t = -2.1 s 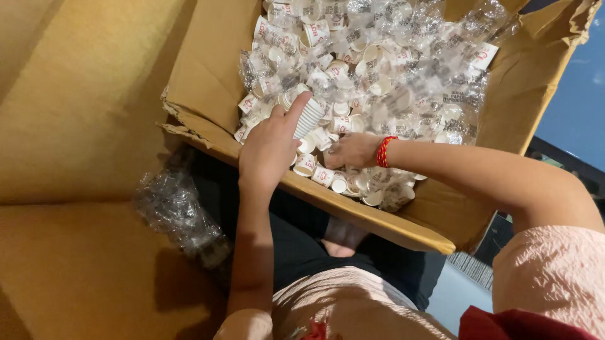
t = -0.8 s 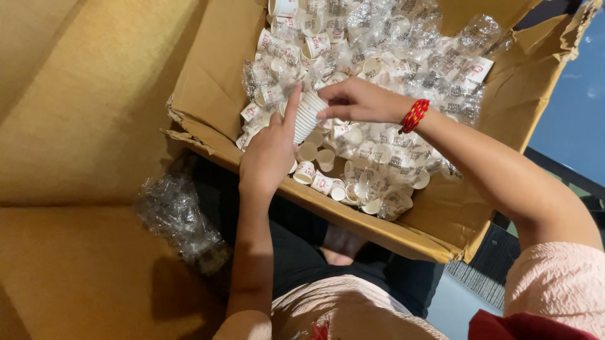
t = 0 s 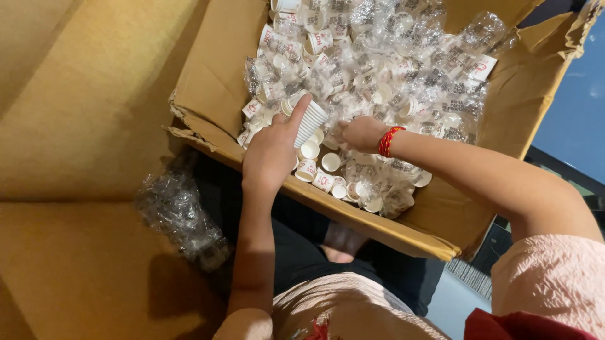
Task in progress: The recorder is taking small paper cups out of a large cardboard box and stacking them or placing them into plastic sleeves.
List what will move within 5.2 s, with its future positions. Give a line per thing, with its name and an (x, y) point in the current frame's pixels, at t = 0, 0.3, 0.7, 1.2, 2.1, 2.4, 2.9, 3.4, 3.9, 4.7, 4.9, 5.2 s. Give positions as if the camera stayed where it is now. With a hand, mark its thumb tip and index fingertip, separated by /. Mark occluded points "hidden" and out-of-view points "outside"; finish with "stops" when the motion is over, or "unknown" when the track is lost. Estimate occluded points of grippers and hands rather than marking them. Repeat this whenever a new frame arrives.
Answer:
tall stack of white paper cups: (307, 125) (306, 130) (306, 109) (312, 101) (311, 132) (311, 126) (309, 128) (313, 103) (318, 106) (310, 117) (310, 122) (313, 122)
short stack of white paper cups: hidden hidden hidden hidden (333, 91) (321, 103) hidden hidden hidden hidden hidden hidden
left hand: (285, 147)/(305, 95) (288, 155)/(303, 99) (295, 142)/(297, 80) (309, 133)/(298, 75) (297, 157)/(310, 100) (302, 159)/(310, 91) (297, 161)/(304, 92) (331, 132)/(306, 57) (336, 123)/(317, 56) (318, 137)/(303, 79) (316, 141)/(312, 82) (314, 144)/(315, 88)
right hand: (345, 148)/(348, 141) (345, 160)/(339, 144) (317, 156)/(308, 152) (303, 154)/(294, 144) (351, 100)/(342, 104) (341, 121)/(340, 124) (343, 84)/(338, 58) (343, 76)/(336, 54) (352, 83)/(340, 69) (335, 103)/(327, 102) (335, 101)/(320, 100) (334, 106)/(322, 107)

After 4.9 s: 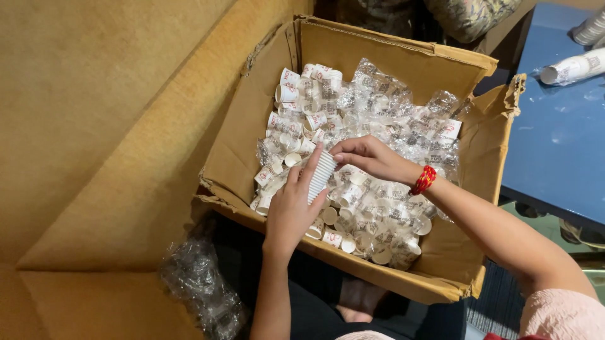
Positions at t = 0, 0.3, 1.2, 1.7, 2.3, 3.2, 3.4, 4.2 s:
left hand: (327, 191)/(318, 146) (326, 194)/(320, 150) (326, 193)/(310, 151) (326, 193)/(309, 151) (327, 194)/(309, 153) (328, 195)/(308, 158) (328, 194)/(308, 160) (328, 197)/(306, 166)
right hand: (338, 157)/(326, 159) (338, 162)/(328, 164) (339, 163)/(328, 164) (337, 164)/(328, 166) (335, 168)/(328, 168) (333, 173)/(332, 173) (334, 173)/(331, 172) (330, 177)/(331, 174)

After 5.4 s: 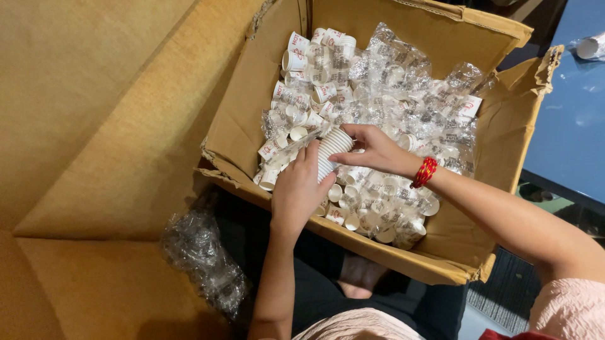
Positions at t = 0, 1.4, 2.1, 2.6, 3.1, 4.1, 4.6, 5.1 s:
left hand: (334, 175)/(314, 140) (330, 177)/(314, 142) (334, 192)/(319, 138) (331, 188)/(315, 140) (343, 195)/(316, 138) (311, 146)/(318, 143) stops
right hand: (335, 160)/(333, 151) (329, 166)/(331, 147) (330, 169)/(334, 145) (329, 171)/(338, 134) (327, 176)/(337, 134) (324, 179)/(333, 133) (322, 182)/(335, 128) (320, 185)/(336, 127)

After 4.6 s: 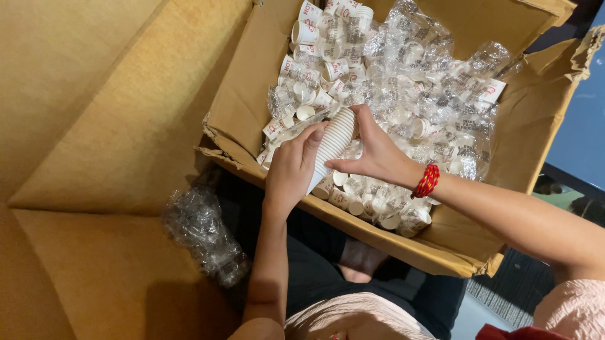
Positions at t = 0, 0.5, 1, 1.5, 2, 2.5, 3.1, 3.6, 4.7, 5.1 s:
tall stack of white paper cups: (331, 146) (331, 146) (333, 144) (349, 131) (355, 137) (383, 142) outside outside outside outside
left hand: (320, 129)/(326, 125) (320, 128)/(325, 125) (325, 132)/(328, 120) (326, 145)/(342, 101) (327, 176)/(355, 105) (357, 226)/(376, 119) outside outside (448, 139)/(437, 127) (433, 155)/(427, 142)
right hand: (329, 166)/(347, 109) (328, 169)/(348, 109) (325, 171)/(351, 107) (335, 161)/(367, 109) (341, 162)/(379, 120) (359, 178)/(404, 90) (566, 191)/(602, 152) (561, 171)/(595, 167) (540, 240)/(569, 235) (521, 236)/(549, 228)

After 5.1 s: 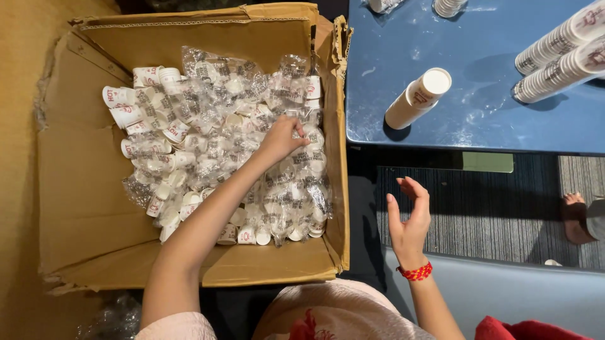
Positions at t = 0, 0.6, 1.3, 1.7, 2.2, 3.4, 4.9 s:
clear printed plastic sleeve: (310, 170) (351, 163) (440, 240) (450, 217) (469, 178) (450, 204) (501, 152)
left hand: (309, 143)/(298, 134) (361, 167)/(356, 159) (445, 202)/(431, 184) (412, 144)/(421, 158) (406, 145)/(401, 146) (402, 147)/(403, 153) (429, 77)/(432, 71)
right hand: (390, 196)/(407, 179) (404, 195)/(418, 155) (456, 167)/(465, 168) (452, 161)/(431, 143) (414, 169)/(415, 160) (420, 178)/(424, 159) (471, 100)/(474, 85)

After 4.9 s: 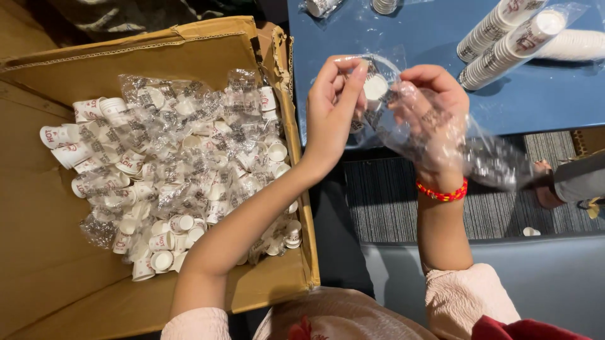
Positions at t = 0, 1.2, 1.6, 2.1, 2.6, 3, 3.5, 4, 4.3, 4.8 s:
tall stack of white paper cups: (369, 96) (369, 96) (380, 83) (378, 87) (333, 103) (248, 202) (89, 291) (114, 274) (140, 277) (176, 263)
clear printed plastic sleeve: (440, 132) (377, 85) (382, 77) (376, 83) (325, 100) (276, 181) (163, 244) (180, 242) (203, 238) (220, 238)
left hand: (363, 71)/(366, 65) (345, 90)/(345, 95) (395, 83)/(354, 37) (346, 126)/(340, 70) (357, 111)/(389, 82) (281, 180)/(269, 141) (217, 259)/(121, 202) (208, 262)/(158, 194) (228, 254)/(198, 211) (242, 252)/(212, 207)
right hand: (405, 88)/(406, 73) (382, 89)/(383, 74) (381, 97)/(383, 80) (352, 96)/(381, 80) (349, 119)/(355, 97) (273, 219)/(261, 177) (176, 242)/(146, 245) (195, 244)/(184, 242) (217, 220)/(213, 220) (235, 248)/(221, 239)

